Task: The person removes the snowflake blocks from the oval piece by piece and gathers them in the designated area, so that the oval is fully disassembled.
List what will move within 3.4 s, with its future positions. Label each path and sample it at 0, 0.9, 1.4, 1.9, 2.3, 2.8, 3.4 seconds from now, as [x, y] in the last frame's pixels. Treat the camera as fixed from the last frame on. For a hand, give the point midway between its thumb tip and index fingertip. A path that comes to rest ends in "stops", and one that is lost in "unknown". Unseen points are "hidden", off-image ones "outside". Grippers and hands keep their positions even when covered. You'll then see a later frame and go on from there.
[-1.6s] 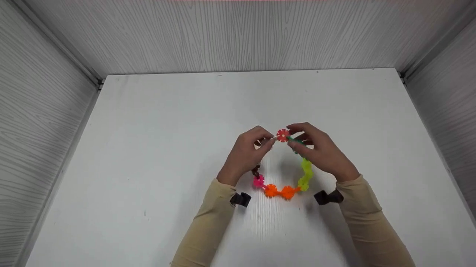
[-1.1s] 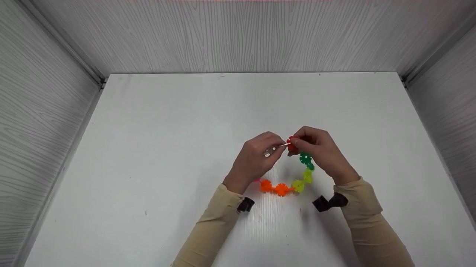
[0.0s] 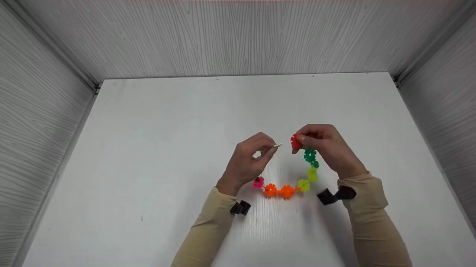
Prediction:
multicolored snowflake block chain: [287, 191] [303, 175] [310, 166] [326, 165] [332, 165] [335, 166] [339, 165]
white snowflake block: [276, 145] [235, 141] [238, 145] [255, 154] [259, 157] [262, 159] [264, 159]
white snowflake block: hidden [241, 148] [245, 147] [263, 155] [268, 158] [271, 159] [272, 160]
brown snowflake block: hidden [259, 164] [267, 157] hidden hidden hidden hidden
brown snowflake block: hidden [267, 168] [274, 160] hidden hidden hidden hidden
left hand: [274, 147] [233, 134] [233, 139] [249, 147] [253, 149] [255, 151] [257, 153]
right hand: [291, 136] [347, 122] [323, 121] [261, 152] [262, 156] [265, 158] [267, 158]

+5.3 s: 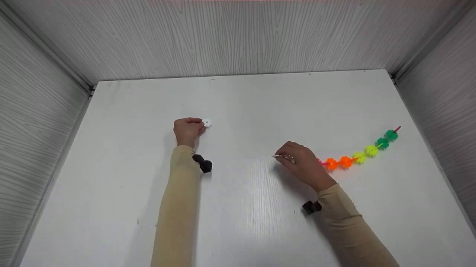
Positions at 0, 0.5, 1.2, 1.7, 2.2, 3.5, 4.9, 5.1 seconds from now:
white snowflake block: [277, 156] [277, 156] [277, 155] [275, 156] [273, 157] [271, 162] [244, 135] [241, 127]
left hand: [200, 119] [201, 119] [221, 131] [269, 152] [267, 150] [264, 154] [238, 131] [235, 123]

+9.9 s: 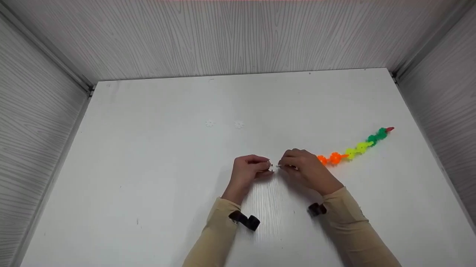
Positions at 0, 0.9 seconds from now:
white snowflake block: [273, 167] [267, 134]
left hand: [266, 159] [260, 126]

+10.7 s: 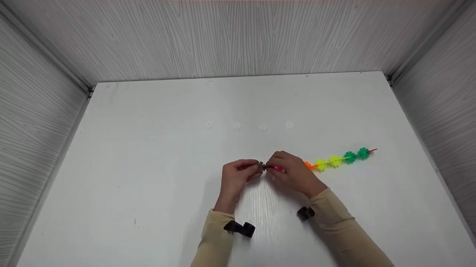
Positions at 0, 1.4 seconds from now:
brown snowflake block: [261, 167] [251, 160]
left hand: [255, 160] [244, 153]

